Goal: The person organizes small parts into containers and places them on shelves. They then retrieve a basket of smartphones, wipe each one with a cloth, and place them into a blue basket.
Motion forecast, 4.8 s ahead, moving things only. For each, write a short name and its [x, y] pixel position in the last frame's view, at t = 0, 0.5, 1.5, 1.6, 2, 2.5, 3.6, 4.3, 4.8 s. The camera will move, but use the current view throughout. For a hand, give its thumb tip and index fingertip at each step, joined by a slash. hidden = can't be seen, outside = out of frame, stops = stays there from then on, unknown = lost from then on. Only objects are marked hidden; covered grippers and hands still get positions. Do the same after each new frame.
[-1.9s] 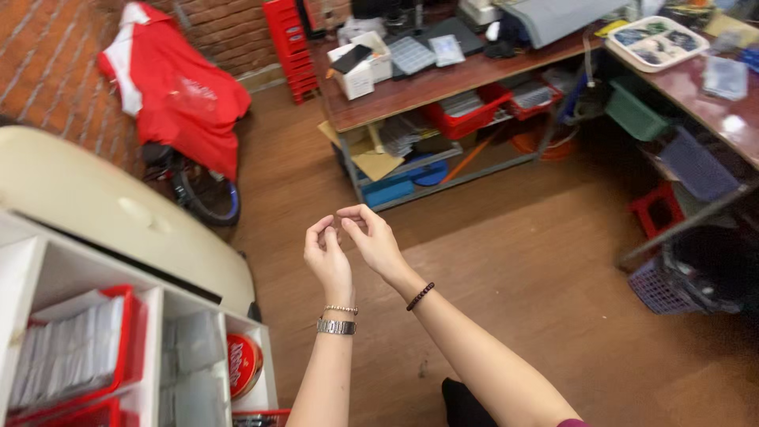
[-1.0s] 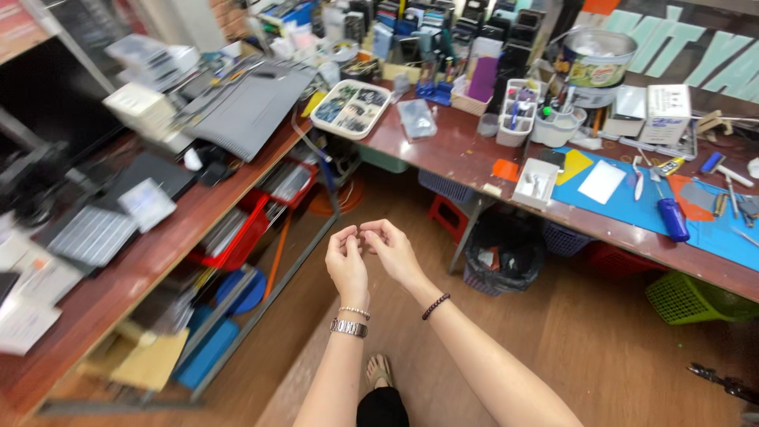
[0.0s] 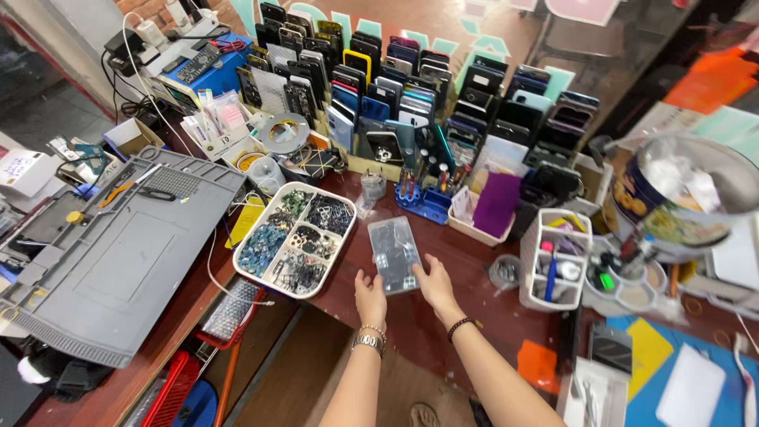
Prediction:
clear plastic parts box: [395, 254] [392, 254] outside outside hidden hidden hidden hidden hidden
left hand: [379, 277]/[360, 270] [378, 276]/[368, 263] outside outside outside unknown
right hand: [415, 266]/[427, 256] [410, 266]/[414, 257] outside outside outside unknown

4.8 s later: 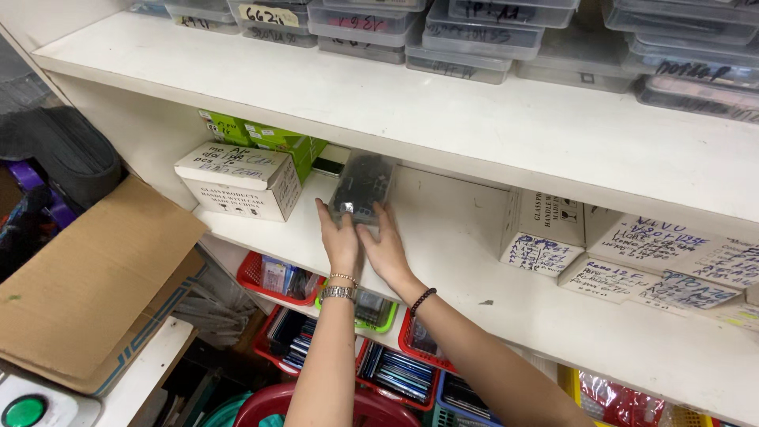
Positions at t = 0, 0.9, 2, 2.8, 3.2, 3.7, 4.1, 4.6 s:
left hand: [346, 214]/[316, 197] [368, 226]/[361, 211] outside unknown
right hand: [361, 226]/[378, 201] [378, 221]/[390, 201] outside unknown

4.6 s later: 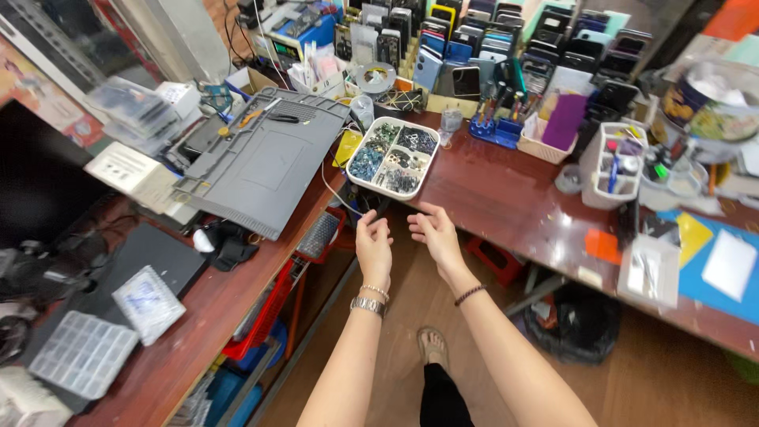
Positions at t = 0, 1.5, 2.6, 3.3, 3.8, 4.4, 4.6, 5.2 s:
white divided tray of small parts: [393, 158] [391, 186] outside outside hidden hidden hidden hidden
left hand: [382, 221]/[375, 210] [360, 200]/[339, 203] outside unknown
right hand: [421, 216]/[420, 207] [417, 153]/[420, 150] [208, 395]/[212, 378] outside unknown

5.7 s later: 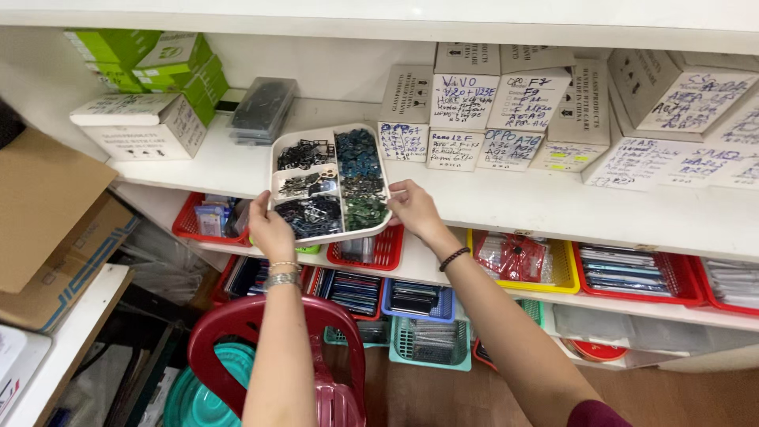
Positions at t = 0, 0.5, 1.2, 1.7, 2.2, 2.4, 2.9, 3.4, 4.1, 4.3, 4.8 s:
white divided tray of small parts: [328, 184] [325, 165] [329, 158] [329, 158] [329, 158] [329, 158] [329, 158] [329, 158] hidden hidden hidden
blue plastic basket of phones: [419, 299] [419, 299] [419, 299] [419, 299] [419, 299] [419, 299] [419, 299] [419, 299] [419, 299] [423, 309] [428, 331]
left hand: [267, 210]/[261, 191] [266, 194]/[262, 179] [402, 209]/[387, 192] [602, 297]/[598, 278] [697, 364]/[695, 343] [653, 355]/[649, 337] [494, 350]/[492, 342] [442, 352]/[426, 341] [423, 334]/[409, 330] [413, 329]/[400, 328] [412, 363]/[398, 352]
right hand: [389, 200]/[391, 189] [371, 195]/[377, 182] [395, 197]/[392, 196] [588, 282]/[571, 280] [708, 354]/[680, 340] [669, 344]/[645, 334] [517, 341]/[505, 340] [466, 348]/[459, 345] [448, 316]/[448, 314] [446, 329]/[451, 322] [454, 344]/[452, 324]

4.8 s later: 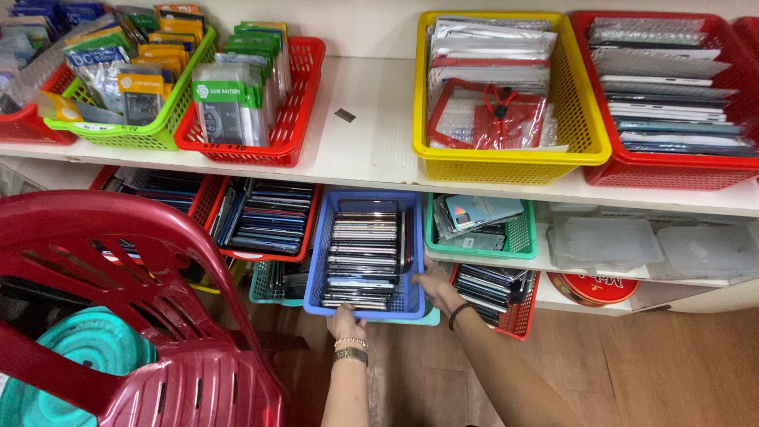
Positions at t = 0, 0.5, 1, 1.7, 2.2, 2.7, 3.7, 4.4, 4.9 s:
blue plastic basket of phones: [366, 255] [416, 313] outside hidden hidden hidden hidden hidden hidden
left hand: [352, 304]/[336, 292] [364, 361]/[357, 345] outside unknown
right hand: [409, 277]/[408, 253] [464, 348]/[473, 323] outside unknown

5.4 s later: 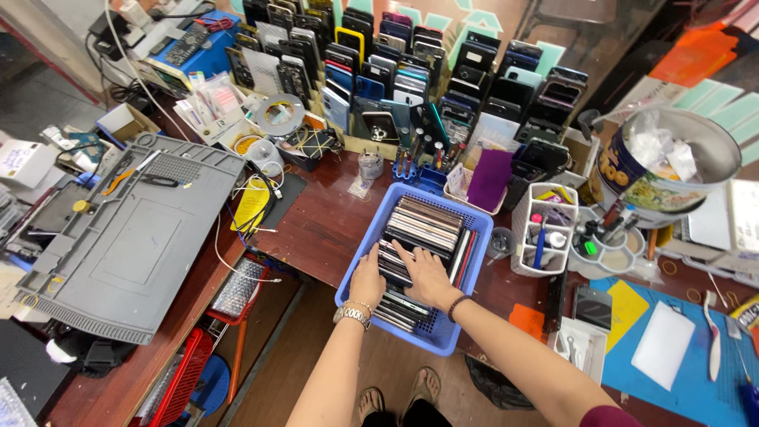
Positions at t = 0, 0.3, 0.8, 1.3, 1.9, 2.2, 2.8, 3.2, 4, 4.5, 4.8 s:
phone stack with blue iPhone: [401, 263] [398, 254] [391, 218] [329, 211] [336, 208] [321, 196] stops
stack of silver and gold phones: [423, 228] [423, 228] [423, 228] [423, 228] [423, 228] [423, 228] [423, 228] [414, 244] stops
left hand: [376, 276]/[374, 242] [383, 260]/[369, 227] [384, 209]/[382, 201] [325, 198]/[322, 207] [335, 202]/[333, 208] [359, 201]/[353, 182] [406, 240]/[401, 212] [400, 257]/[378, 234] [394, 254]/[409, 245] [392, 254]/[408, 251] [387, 254]/[403, 252]
right hand: [407, 291]/[395, 239] [405, 281]/[406, 227] [391, 223]/[404, 198] [331, 204]/[340, 203] [334, 211]/[354, 205] [389, 212]/[413, 190] [418, 275]/[421, 224] [415, 270]/[411, 217] [414, 264]/[429, 213] [418, 267]/[412, 209] [416, 270]/[409, 209]

